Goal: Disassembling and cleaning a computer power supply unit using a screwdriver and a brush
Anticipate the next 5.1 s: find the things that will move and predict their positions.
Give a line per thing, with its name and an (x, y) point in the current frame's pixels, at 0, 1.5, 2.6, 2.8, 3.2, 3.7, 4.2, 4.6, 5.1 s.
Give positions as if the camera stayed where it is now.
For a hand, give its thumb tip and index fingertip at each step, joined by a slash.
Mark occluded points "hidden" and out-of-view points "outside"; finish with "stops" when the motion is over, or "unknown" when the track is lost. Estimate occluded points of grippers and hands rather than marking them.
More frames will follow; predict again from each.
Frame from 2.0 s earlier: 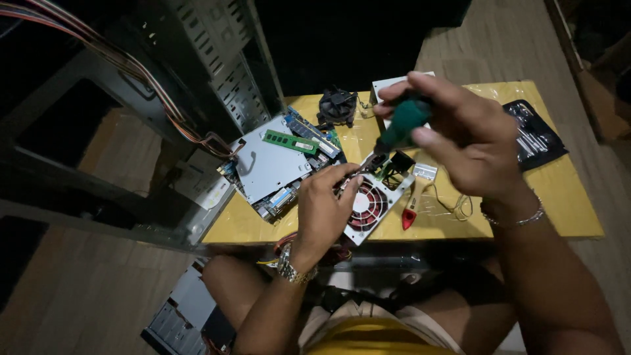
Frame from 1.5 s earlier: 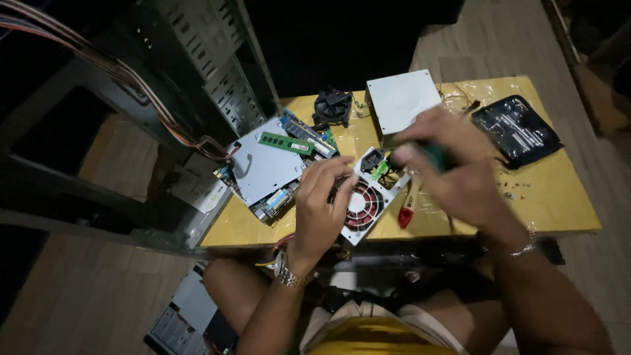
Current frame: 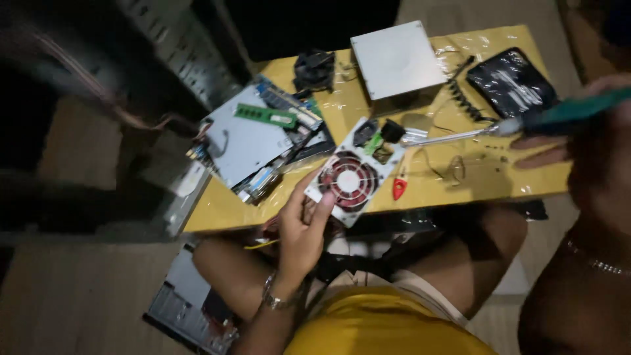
green-handled screwdriver: (532, 122) (402, 212) (386, 197) (392, 195) (389, 194) (396, 201) hidden hidden hidden
left hand: (331, 199)/(326, 172) (340, 212)/(317, 166) (345, 212)/(352, 194) (360, 225)/(353, 197) (363, 223)/(356, 205) (359, 218)/(355, 210) (350, 213)/(348, 202) (343, 208)/(349, 200) (347, 210)/(298, 168)
right hand: (626, 103)/(588, 90) (385, 224)/(441, 169) (411, 203)/(413, 167) (407, 202)/(415, 167) (406, 233)/(417, 164) (415, 219)/(425, 174) (368, 225)/(358, 209) (358, 218)/(356, 202) (473, 154)/(474, 151)

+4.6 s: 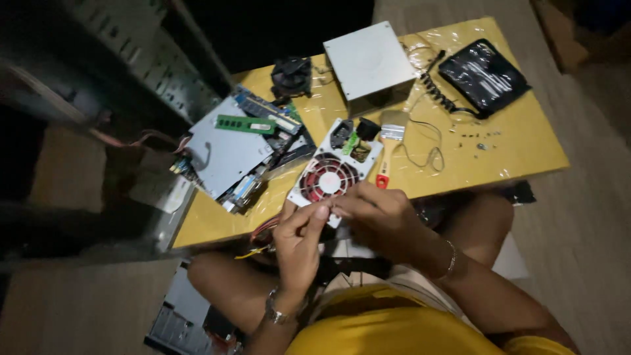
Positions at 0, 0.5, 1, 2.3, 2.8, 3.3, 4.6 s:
green-handled screwdriver: hidden hidden (541, 143) (318, 199) (305, 167) (305, 169) (309, 159)
open power supply unit with wires: (337, 170) (340, 175) (335, 172) (322, 171) (325, 180) stops
left hand: (326, 211)/(332, 203) (331, 212)/(280, 175) (323, 210)/(302, 176) (319, 211)/(308, 175) (315, 211)/(304, 188) (318, 210)/(309, 189) (305, 205)/(304, 190)
right hand: (340, 219)/(337, 203) (450, 149)/(452, 146) (561, 110)/(524, 114) (326, 196)/(324, 161) (317, 175)/(308, 123) (322, 170)/(311, 124) (318, 173)/(313, 107)

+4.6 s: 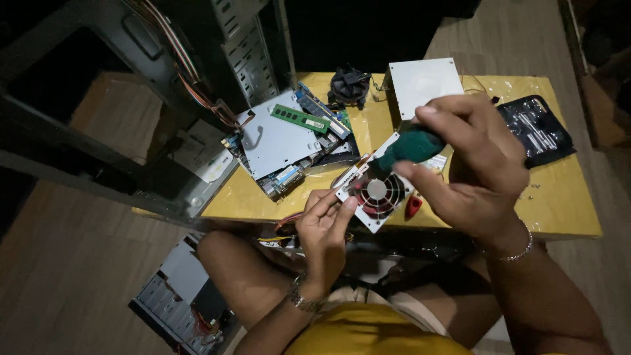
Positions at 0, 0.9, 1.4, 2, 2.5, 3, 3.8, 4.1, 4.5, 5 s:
green-handled screwdriver: (396, 155) (417, 152) (443, 176) hidden hidden (624, 200) (561, 184) (551, 181) (558, 181) (558, 181)
open power supply unit with wires: (381, 183) (383, 182) (378, 182) (399, 162) (397, 184) (392, 185) (389, 185) (394, 183) (394, 183) (406, 204)
black fan with red blades: (377, 190) (377, 190) (373, 189) (387, 191) (397, 191) (399, 190) (397, 187) (394, 188) (389, 189) (412, 220)
left hand: (352, 203)/(353, 190) (353, 203)/(347, 185) (353, 203)/(334, 178) (359, 210)/(337, 183) (368, 208)/(352, 185) (367, 206)/(353, 184) (367, 205)/(353, 182) (368, 207)/(354, 183) (344, 199)/(352, 185) (404, 226)/(400, 212)
right hand: (398, 171)/(419, 108) (445, 151)/(435, 123) (409, 173)/(401, 160) (356, 197)/(364, 193) (527, 187)/(522, 176) outside (587, 192)/(596, 198) (574, 198)/(585, 191) (455, 199)/(476, 162) (451, 198)/(474, 189)

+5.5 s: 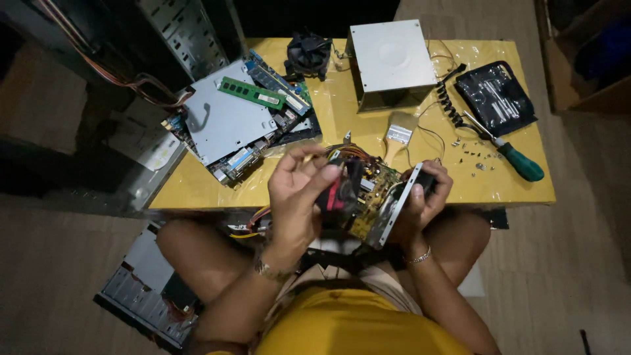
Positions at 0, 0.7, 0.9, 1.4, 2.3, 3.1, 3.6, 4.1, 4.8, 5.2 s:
open power supply unit with wires: (371, 199) (360, 181) (360, 181) (361, 180) (371, 173) (361, 168) (364, 164) stops
black fan with red blades: (338, 189) (356, 101) (356, 87) (361, 94) (337, 96) (353, 91) (353, 96) (363, 72) (379, 64) (377, 61)
wooden paintbrush with red tip: (396, 143) (396, 143) (396, 143) (396, 143) (396, 143) (396, 143) (435, 127) (508, 71) (451, 64) (416, 108)
left hand: (336, 165)/(322, 145) (356, 72)/(352, 53) (361, 60)/(360, 37) (357, 82)/(357, 68) (356, 234)/(350, 173) (353, 105)/(347, 81) (351, 118)/(346, 78) (361, 107)/(363, 42) (379, 95)/(377, 41) (378, 98)/(374, 49)
right hand: (417, 184)/(426, 169) (411, 124)/(405, 113) (384, 138)/(381, 135) (393, 145)/(394, 131) (420, 198)/(417, 165) (406, 169)/(404, 161) (412, 155)/(408, 146) (487, 82)/(492, 82) (397, 73)/(405, 58) (387, 100)/(388, 87)

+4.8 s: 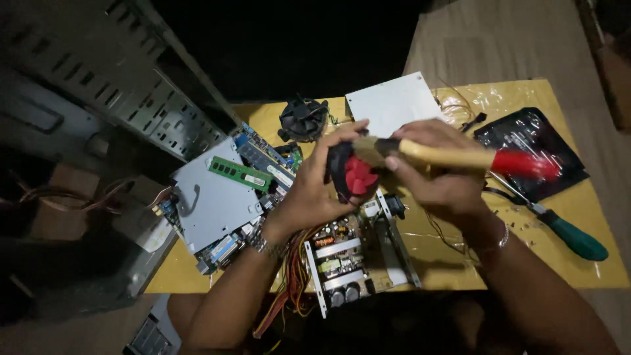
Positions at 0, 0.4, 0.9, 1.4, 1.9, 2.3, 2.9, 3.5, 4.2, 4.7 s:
wooden paintbrush with red tip: (449, 158) (406, 222) (430, 204) (431, 209) (422, 212) (417, 198) (415, 216) (427, 181) (417, 206) (435, 188)
left hand: (368, 188)/(358, 133) (367, 192)/(355, 142) (366, 191)/(358, 142) (370, 201)/(360, 143) (367, 198)/(357, 140) (371, 197)/(357, 140) (370, 193)/(359, 141) (371, 193)/(359, 143) (370, 194)/(356, 144) (369, 201)/(356, 136)
right hand: (388, 161)/(396, 144) (376, 198)/(374, 185) (385, 197)/(375, 182) (387, 195)/(380, 195) (378, 196)/(367, 196) (384, 179)/(386, 180) (378, 205)/(374, 199) (387, 195)/(377, 176) (385, 201)/(372, 191) (386, 203)/(379, 191)

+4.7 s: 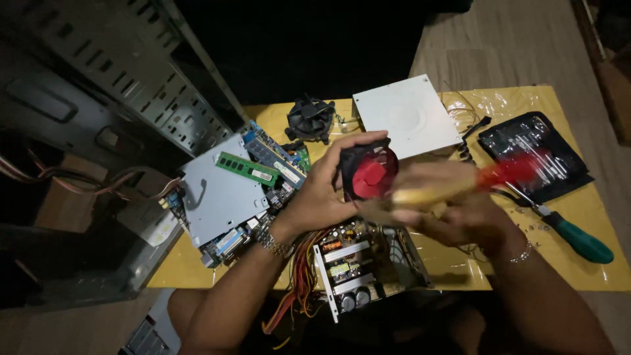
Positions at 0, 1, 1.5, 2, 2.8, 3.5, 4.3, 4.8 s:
wooden paintbrush with red tip: (449, 189) (404, 213) (398, 200) (393, 205) (394, 212) (396, 215) (387, 211) (398, 209)
left hand: (383, 199)/(373, 136) (370, 202)/(364, 137) (367, 195)/(358, 134) (365, 189)/(353, 131) (368, 191)/(353, 129) stops
right hand: (401, 202)/(394, 189) (403, 201)/(397, 189) (400, 188)/(389, 166) (387, 191)/(383, 166) (389, 201)/(386, 171) (384, 202)/(384, 175) (386, 196)/(386, 168) (382, 195)/(379, 176)

